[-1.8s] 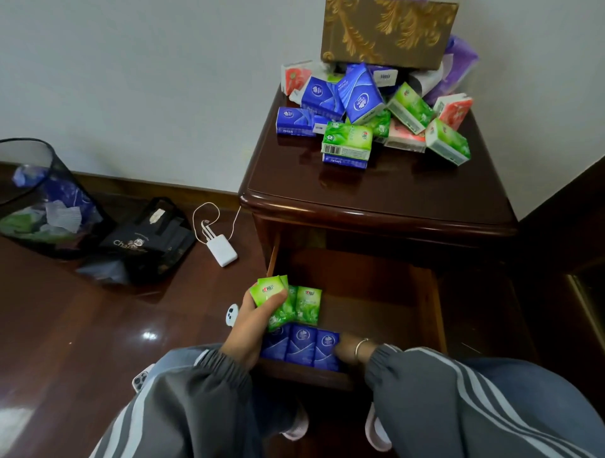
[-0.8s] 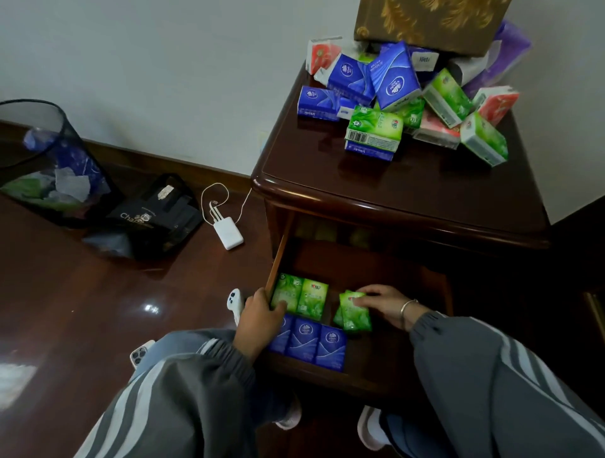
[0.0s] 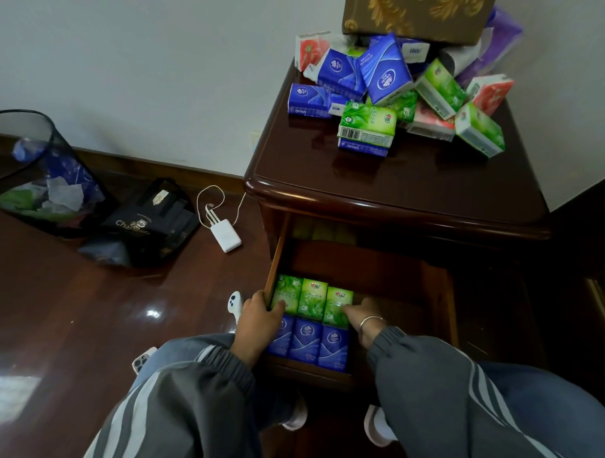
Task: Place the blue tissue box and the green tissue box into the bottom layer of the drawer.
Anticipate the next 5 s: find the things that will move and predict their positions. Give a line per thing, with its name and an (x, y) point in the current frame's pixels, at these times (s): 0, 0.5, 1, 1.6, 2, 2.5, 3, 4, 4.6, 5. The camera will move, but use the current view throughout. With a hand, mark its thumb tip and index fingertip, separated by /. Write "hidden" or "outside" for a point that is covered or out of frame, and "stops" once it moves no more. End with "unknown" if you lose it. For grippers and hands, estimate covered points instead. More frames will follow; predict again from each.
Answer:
pair of blue tissue packs: (367, 71) (367, 71) (367, 71) (379, 66) (364, 68) (298, 143) (305, 140) (307, 139) (307, 139) (301, 198)
green tissue pack: (479, 129) (479, 129) (479, 129) (479, 129) (479, 129) (479, 129) (479, 129) (471, 75) (457, 82) (541, 209)
green tissue pack: (441, 89) (441, 89) (441, 89) (441, 89) (441, 89) (441, 89) (441, 89) (441, 89) (436, 95) (503, 209)
left hand: (281, 299)/(274, 301) (280, 304)/(278, 305) (325, 175)/(313, 166) (422, 69)/(356, 37) (398, 69)/(357, 44) (298, 111)/(275, 124) (308, 119)/(282, 131) (311, 119)/(283, 124) (311, 119)/(283, 122) (288, 174)/(284, 177)
right hand: (339, 310)/(342, 307) (345, 309)/(351, 298) (493, 175)/(522, 148) (468, 190)/(485, 166) (472, 195)/(485, 171) (474, 192)/(489, 169) (477, 146)/(497, 105) (452, 100)/(474, 66) (430, 98)/(483, 74) (507, 215)/(553, 195)

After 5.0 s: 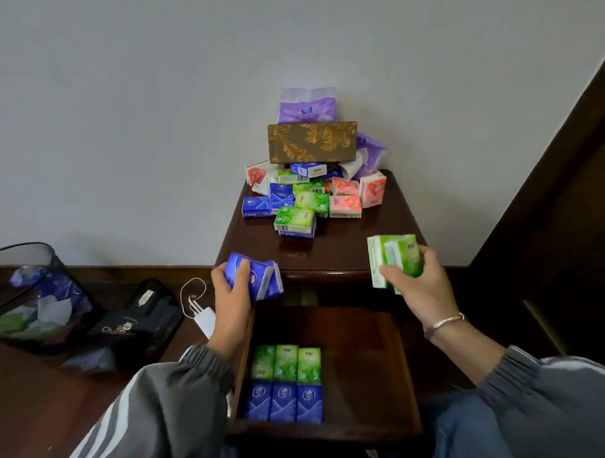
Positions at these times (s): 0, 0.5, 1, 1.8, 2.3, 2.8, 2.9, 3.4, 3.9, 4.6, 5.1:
pair of blue tissue packs: (254, 277) (256, 377) (258, 370) (271, 370) (292, 384) (308, 368) (315, 367) (346, 406) (337, 407) stops
green tissue pack: (402, 257) (362, 371) (344, 367) (331, 366) stops
green tissue pack: (378, 262) (348, 383) (335, 384) hidden hidden hidden hidden hidden hidden hidden hidden
left hand: (241, 262)/(239, 264) (248, 367)/(244, 368) (251, 357)/(249, 357) (268, 359)/(265, 355) (297, 385)/(295, 370) (305, 377)/(307, 373) (310, 382)/(310, 375) (256, 381)/(242, 377) (257, 381)/(239, 372) (256, 385)/(245, 379) (270, 251)/(261, 227)
right hand: (380, 265)/(403, 248) (348, 384)/(363, 373) (323, 365)/(363, 369) (325, 345)/(332, 348) (308, 368)/(311, 368) (307, 373)/(314, 363) (317, 367)/(320, 355) (352, 412)/(345, 393) (348, 414)/(348, 411) (333, 361)/(337, 370) (379, 240)/(391, 220)

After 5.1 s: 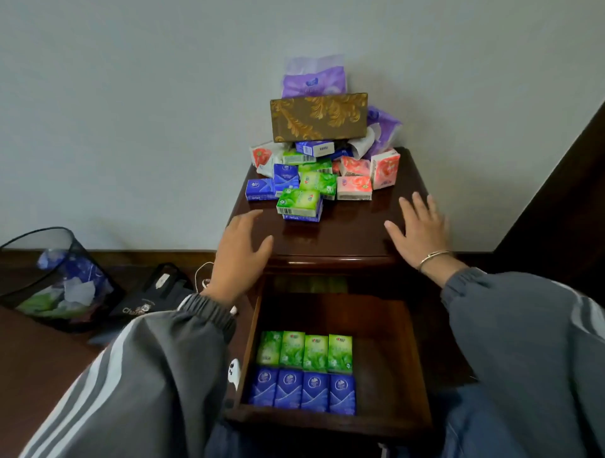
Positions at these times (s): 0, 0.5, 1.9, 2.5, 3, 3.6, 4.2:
green tissue pack: (299, 202) (303, 195) (257, 217) (256, 218) (256, 217) (250, 220) (268, 346)
blue tissue pack: (285, 177) (285, 177) (285, 177) (282, 175) (293, 197) (329, 206) (375, 383)
blue tissue pack: (303, 216) (303, 216) (303, 216) (303, 216) (303, 216) (335, 230) hidden
left hand: (270, 236)/(261, 209) (307, 210)/(299, 176) (266, 230)/(243, 220) (266, 230)/(243, 220) (265, 229)/(242, 219) (261, 231)/(239, 221) (292, 350)/(273, 346)
right hand: (390, 223)/(404, 202) (396, 233)/(403, 216) (387, 222)/(390, 210) (271, 183)/(303, 163) (299, 206)/(292, 181) (316, 225)/(338, 196) (363, 396)/(394, 368)

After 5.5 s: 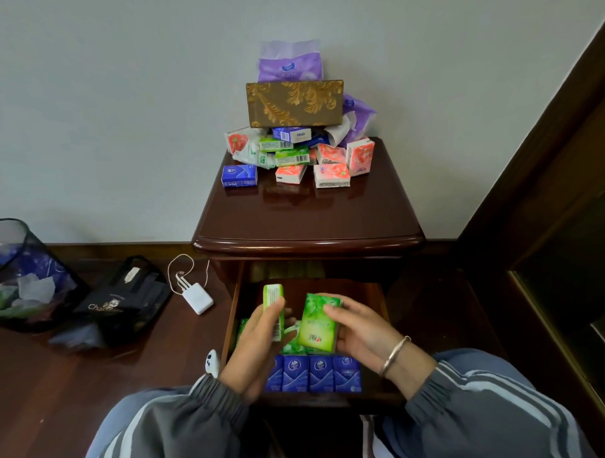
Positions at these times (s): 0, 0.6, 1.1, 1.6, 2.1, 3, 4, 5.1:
green tissue pack: (273, 312) (299, 302) (307, 299) (313, 300) (345, 326) (341, 336) (340, 323) (340, 323)
green tissue pack: (319, 323) (347, 295) (342, 287) (333, 313) (359, 333) hidden hidden hidden
blue tissue pack: (239, 176) (239, 176) (239, 176) (239, 176) (239, 176) (239, 176) (239, 176) (249, 200)
left hand: (283, 301)/(292, 303) (296, 312)/(301, 291) (318, 308)/(314, 303) (318, 306)/(315, 298) (241, 339)/(224, 333) (241, 341)/(234, 340) (287, 127)/(275, 143) (264, 201)/(240, 202)
right hand: (321, 310)/(312, 299) (357, 296)/(356, 285) (345, 301)/(353, 292) (333, 301)/(327, 300) (349, 327)/(349, 333) (338, 320)/(339, 318) (348, 206)/(362, 188) (319, 190)/(316, 173)

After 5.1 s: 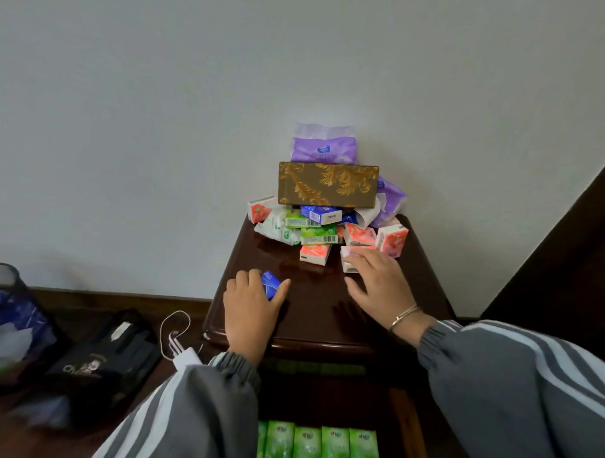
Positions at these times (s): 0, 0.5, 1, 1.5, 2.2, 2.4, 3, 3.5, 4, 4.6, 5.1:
blue tissue pack: (269, 284) (263, 285) (264, 285) (264, 285) (271, 285) (273, 286) (256, 262) (281, 253) (256, 288) stops
blue tissue pack: (321, 214) (307, 212) (307, 209) (326, 214) (315, 215) (318, 210) (333, 217) (343, 241) (330, 257) (329, 263) (339, 271)
green tissue pack: (301, 220) (301, 220) (301, 220) (301, 220) (292, 227) (293, 220) (283, 249) (287, 243) (260, 275) stops
green tissue pack: (320, 235) (320, 235) (320, 235) (320, 235) (320, 235) (320, 235) (320, 235) (320, 235) (326, 237) (323, 249) (322, 259)
left hand: (286, 285)/(259, 283) (279, 279)/(255, 284) (279, 279)/(256, 283) (280, 281)/(257, 285) (292, 282)/(260, 268) (294, 288)/(263, 270) (280, 257)/(247, 254) (296, 256)/(265, 238) (270, 289)/(243, 275) stops
right hand: (350, 281)/(347, 261) (324, 242)/(310, 216) (316, 238)/(298, 215) (299, 227)/(273, 205) (325, 250)/(296, 227) (326, 252)/(303, 226) (342, 241)/(323, 224) (341, 240)/(356, 229) (321, 265)/(334, 246) (325, 275)/(327, 256) (336, 285)/(310, 252)

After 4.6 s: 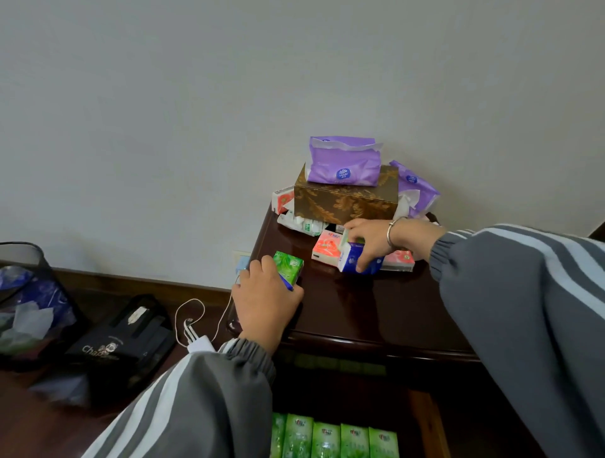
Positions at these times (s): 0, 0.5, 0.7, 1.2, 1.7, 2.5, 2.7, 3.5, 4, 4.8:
blue tissue pack: (284, 281) (284, 283) (284, 283) (285, 284) (281, 285) (283, 289) (285, 291) outside (332, 442) (325, 456)
blue tissue pack: (360, 258) (369, 267) (370, 266) (371, 265) (363, 277) (380, 299) (379, 298) outside (425, 450) hidden
green tissue pack: (287, 267) (287, 268) (287, 268) (287, 267) (286, 268) (290, 272) (292, 275) (336, 453) (342, 423) (338, 437)
green tissue pack: (352, 243) (350, 253) (350, 253) (355, 250) (353, 250) (351, 289) (350, 290) outside outside outside
left hand: (297, 281)/(272, 265) (297, 281)/(271, 266) (296, 282)/(271, 266) (296, 283)/(269, 265) (295, 285)/(268, 266) (298, 287)/(269, 265) (301, 290)/(272, 266) outside/(320, 447) (358, 436)/(326, 408) (353, 451)/(326, 422)
right hand: (355, 270)/(357, 251) (366, 282)/(339, 245) (369, 278)/(341, 248) (380, 271)/(346, 245) (363, 264)/(345, 238) (359, 293)/(362, 276) (355, 295)/(365, 266) outside outside/(421, 438) outside/(415, 426)

